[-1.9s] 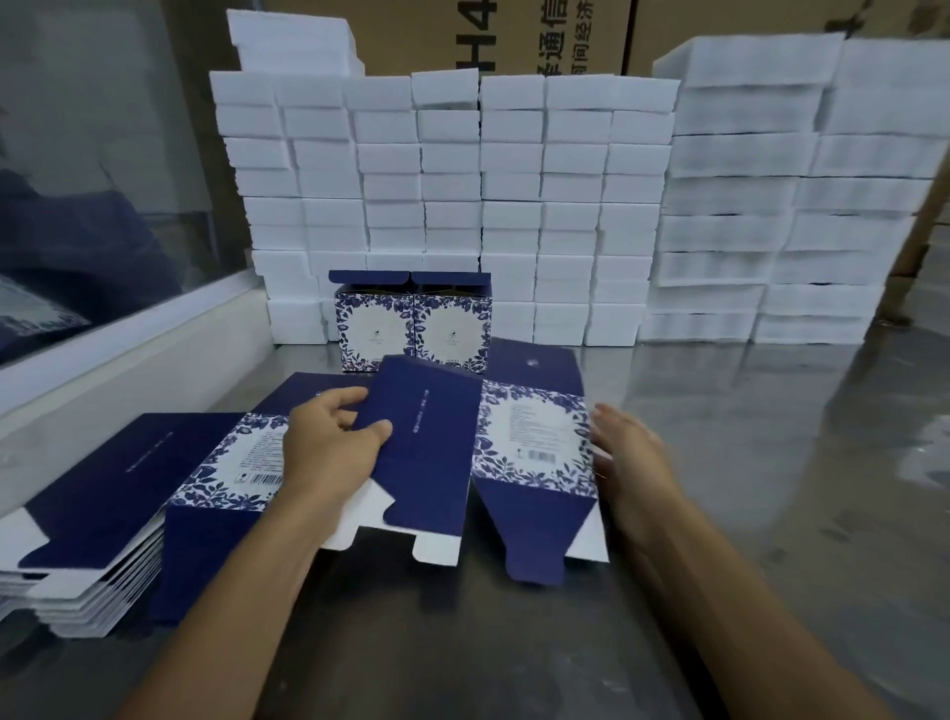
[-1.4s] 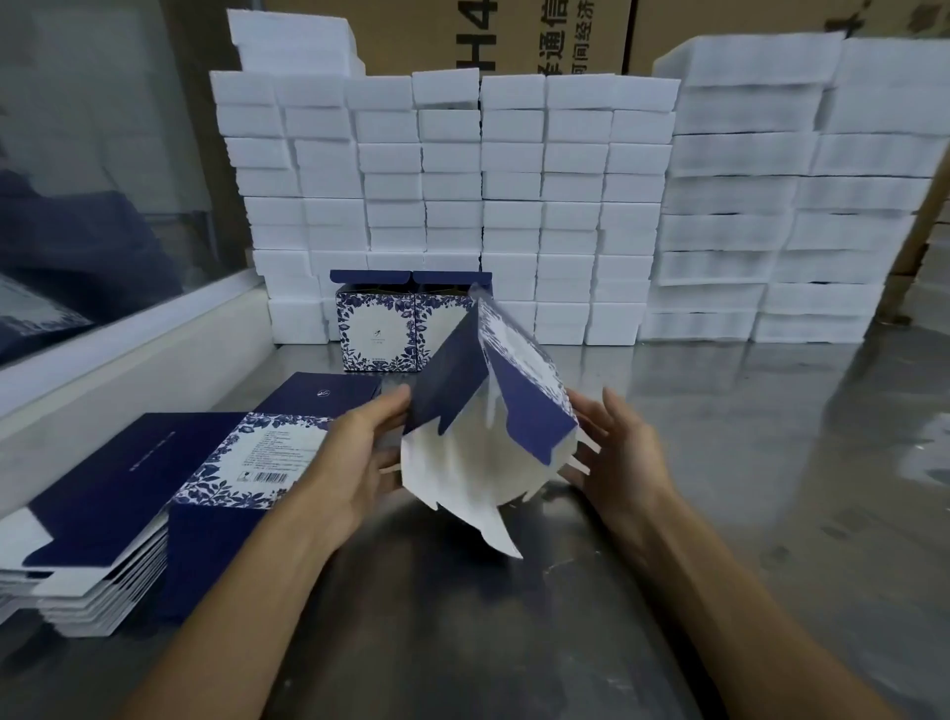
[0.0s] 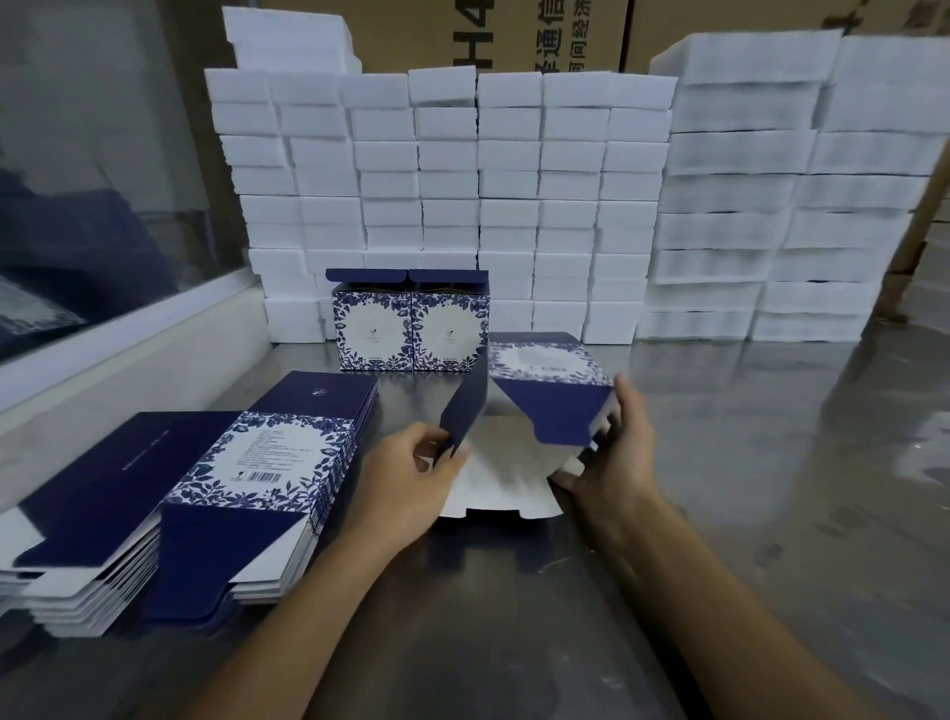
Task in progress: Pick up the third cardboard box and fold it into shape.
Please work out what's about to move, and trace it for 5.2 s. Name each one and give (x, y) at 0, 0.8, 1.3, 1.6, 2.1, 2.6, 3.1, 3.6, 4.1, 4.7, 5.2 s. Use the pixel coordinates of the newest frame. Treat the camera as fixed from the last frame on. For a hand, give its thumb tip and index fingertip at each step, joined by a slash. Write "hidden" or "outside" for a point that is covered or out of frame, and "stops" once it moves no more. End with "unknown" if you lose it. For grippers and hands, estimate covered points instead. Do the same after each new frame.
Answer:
navy floral cardboard box: (522, 420) (478, 402) (480, 397) (484, 397) (488, 385) (472, 372) (482, 383) (480, 387) (479, 405) (473, 404) (467, 404)
left hand: (464, 441)/(458, 444) (393, 393)/(407, 399) (390, 389)/(410, 397) (400, 388)/(413, 395) (437, 416)/(438, 459) (455, 438)/(468, 460) (457, 444)/(457, 470) (451, 449)/(446, 469) (435, 438)/(404, 374) (459, 396)/(437, 394) (444, 389)/(426, 397)
right hand: (597, 376)/(560, 384) (599, 376)/(600, 374) (538, 461)/(522, 400) (525, 417)/(529, 403) (535, 410)/(546, 431) (483, 440)/(486, 484) (530, 417)/(520, 456) (562, 406)/(545, 444) (543, 412)/(548, 388) (519, 404)/(531, 400) (512, 429)/(518, 437)

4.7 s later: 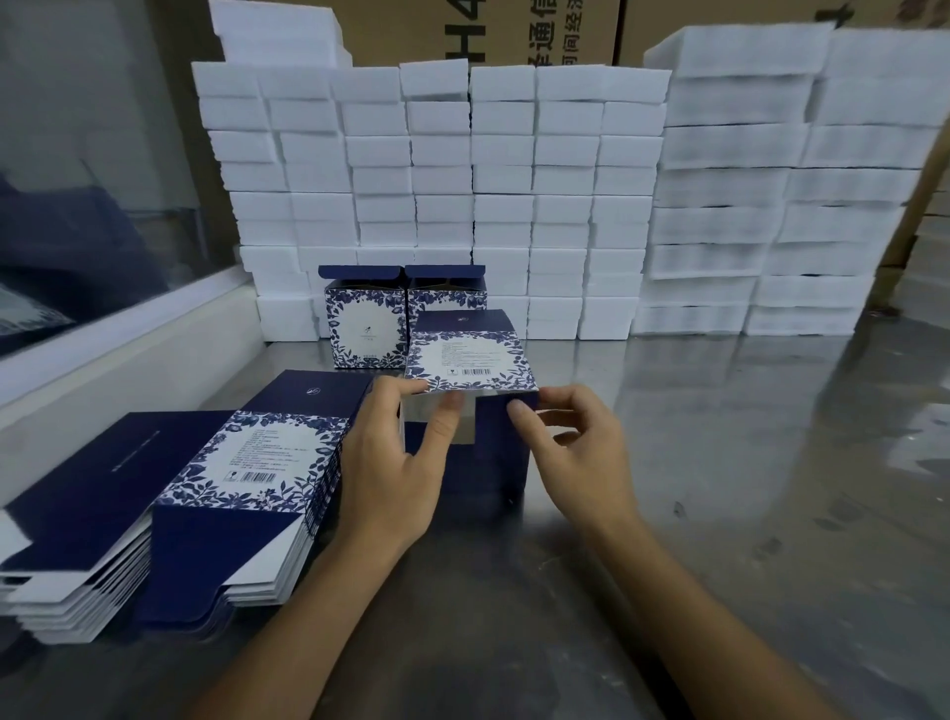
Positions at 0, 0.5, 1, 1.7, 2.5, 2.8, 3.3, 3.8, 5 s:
navy floral cardboard box: (469, 401) (463, 401) (463, 402) (488, 416) (490, 418) (491, 416) (492, 417) (491, 413) (476, 406)
left hand: (455, 393)/(433, 391) (440, 386)/(421, 394) (439, 386)/(419, 393) (420, 388)/(452, 368) (430, 402)/(422, 430) (453, 430)/(436, 450) (457, 468)/(432, 492) (416, 394)/(425, 379) (458, 422)/(447, 385)
right hand: (516, 401)/(528, 396) (509, 426)/(515, 434) (511, 468)/(514, 448) (546, 373)/(541, 397) (546, 374)/(547, 402) (551, 372)/(548, 400) (551, 370)/(549, 398) (557, 390)/(548, 392) (500, 403)/(498, 392)

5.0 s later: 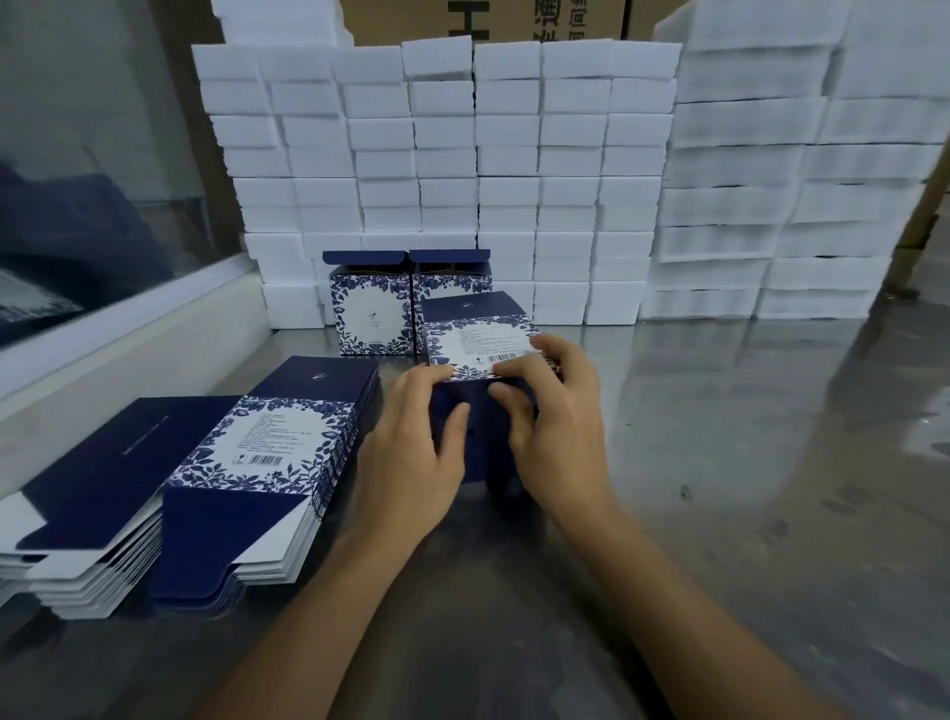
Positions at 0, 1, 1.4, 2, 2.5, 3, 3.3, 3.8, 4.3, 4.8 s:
navy floral cardboard box: (481, 389) (477, 391) (476, 381) (480, 354) (465, 376) (478, 388) (493, 369) (496, 376) (477, 369) (487, 359)
left hand: (463, 405)/(451, 368) (463, 428)/(411, 360) (481, 420)/(412, 356) (422, 397)/(410, 379) (465, 401)/(440, 374) (493, 455)/(423, 392) (492, 468)/(426, 351) (492, 468)/(434, 351) (488, 462)/(420, 346) (513, 450)/(402, 331)
right hand: (505, 386)/(502, 375) (489, 428)/(533, 358) (516, 384)/(528, 362) (536, 412)/(535, 394) (540, 368)/(497, 368) (554, 380)/(536, 405) (574, 364)/(553, 418) (558, 374)/(558, 436) (511, 392)/(514, 449) (530, 354)/(502, 380)

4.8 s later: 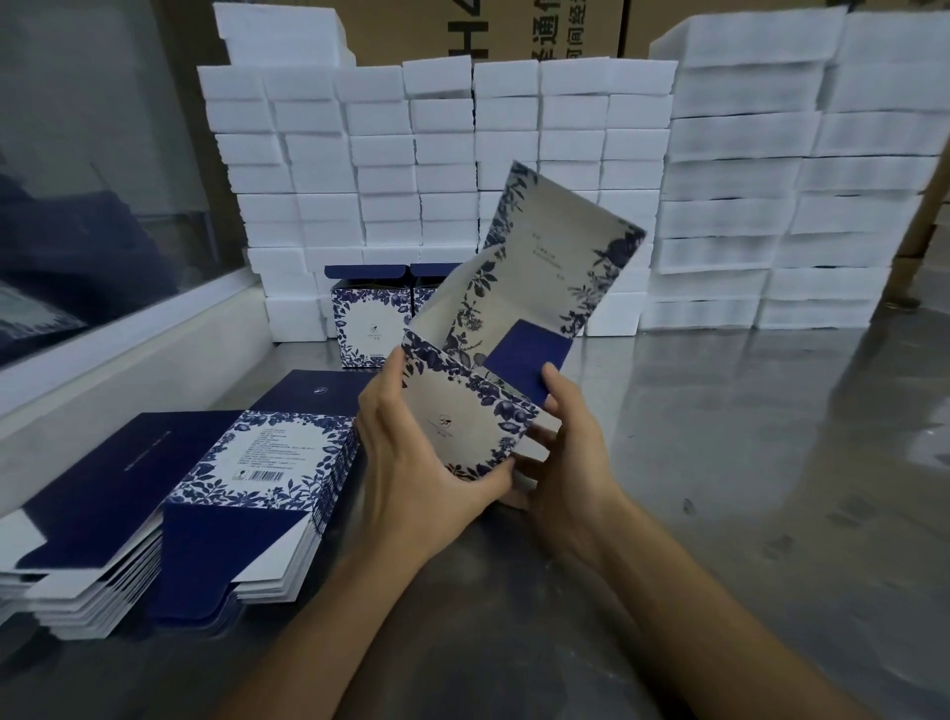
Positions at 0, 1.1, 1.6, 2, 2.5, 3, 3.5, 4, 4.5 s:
navy floral cardboard box: (487, 374) (437, 398) (438, 394) (448, 392) (477, 380) (480, 412) (493, 407) (492, 402) (481, 417)
left hand: (514, 465)/(403, 347) (363, 368)/(378, 382) (357, 376)/(375, 406) (382, 386)/(374, 436) (429, 395)/(422, 442) (412, 381)/(423, 394) (469, 420)/(416, 364) (460, 430)/(438, 396) (510, 462)/(393, 332)
right hand: (530, 368)/(502, 394) (497, 415)/(501, 336) (500, 396)/(504, 338) (532, 373)/(522, 335) (548, 359)/(531, 349) (546, 399)/(562, 395) (550, 392)/(546, 376) (535, 389)/(544, 361) (562, 366)/(525, 357)

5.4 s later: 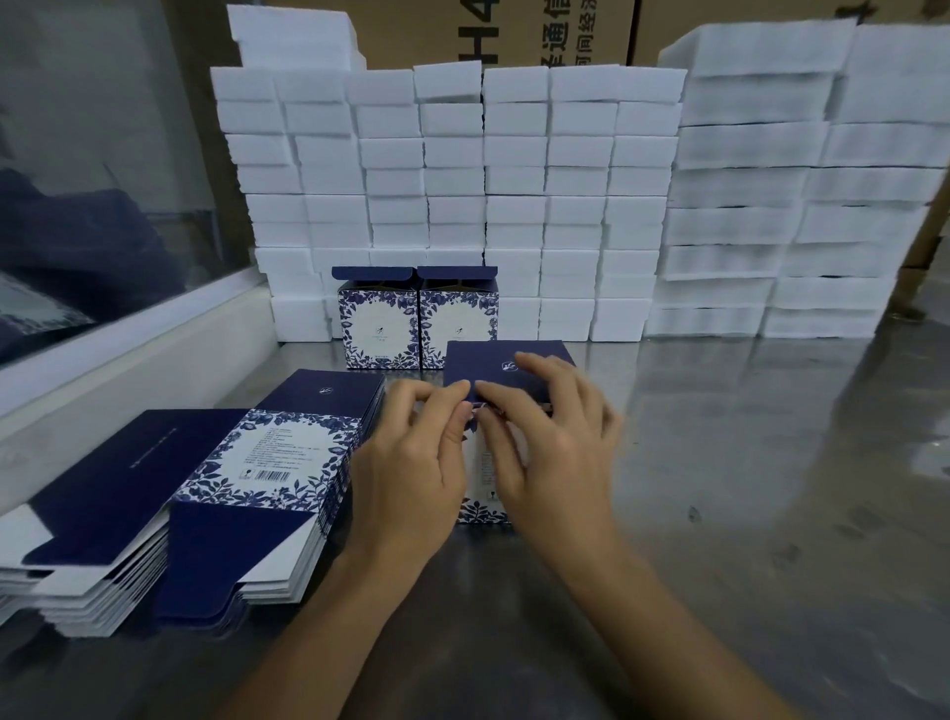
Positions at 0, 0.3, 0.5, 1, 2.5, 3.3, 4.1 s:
navy floral cardboard box: (505, 428) (505, 427) (505, 426) (497, 423) (489, 426) (487, 439) (495, 434)
left hand: (459, 402)/(462, 383) (460, 401)/(465, 386) (462, 402)/(462, 382) (465, 409)/(455, 376) (438, 401)/(392, 368) (432, 393)/(436, 364) (467, 409)/(469, 380)
right hand: (495, 410)/(488, 388) (491, 410)/(476, 396) (495, 404)/(505, 385) (528, 397)/(529, 378) (484, 456)/(538, 379) (540, 379)/(548, 373) (495, 407)/(480, 397)

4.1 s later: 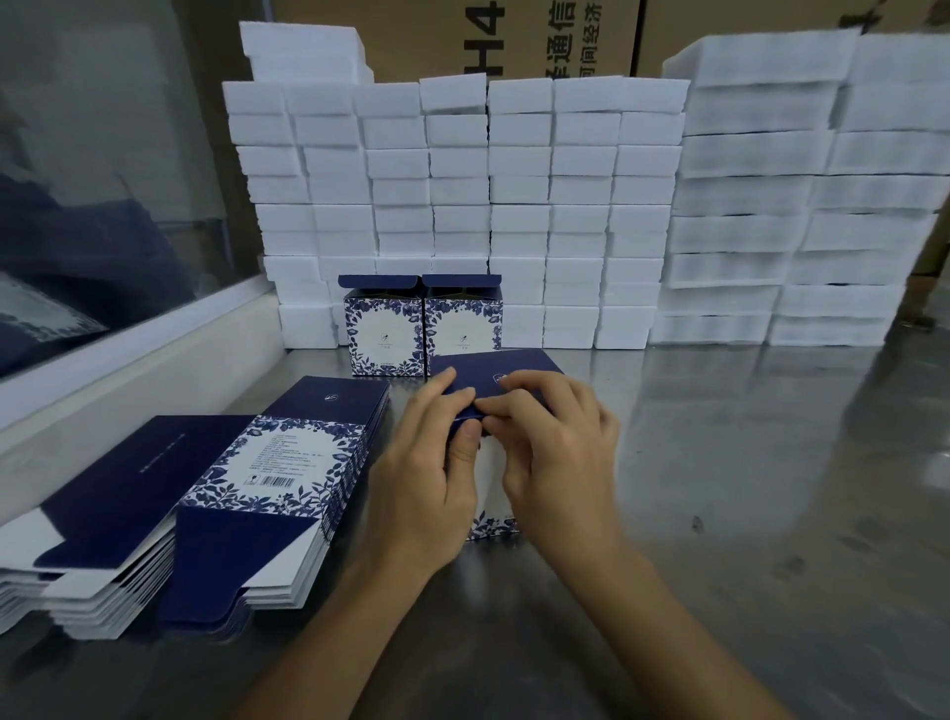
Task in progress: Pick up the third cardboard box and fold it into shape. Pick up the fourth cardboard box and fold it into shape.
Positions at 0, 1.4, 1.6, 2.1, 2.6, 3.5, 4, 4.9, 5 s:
navy floral cardboard box: (496, 442) (529, 408) (558, 384) (532, 335) (512, 325) stops
navy floral cardboard box: (217, 472) (217, 472) (217, 472) (217, 472) (217, 472) (223, 478) (227, 425) (491, 458) (496, 465)
left hand: (469, 418)/(471, 388) (437, 420)/(414, 351) (372, 441)/(342, 413) (379, 453)/(344, 416) (373, 445)/(345, 421) (348, 447)/(325, 411) (359, 426)/(382, 379) (404, 404)/(388, 375) (399, 414)/(373, 386)
right hand: (496, 416)/(482, 405) (513, 428)/(527, 360) (535, 405)/(558, 341) (512, 357)/(523, 298) (463, 405)/(476, 387) (533, 458)/(529, 474) (527, 457)/(523, 475) (604, 417)/(596, 442) (604, 410)/(593, 432)

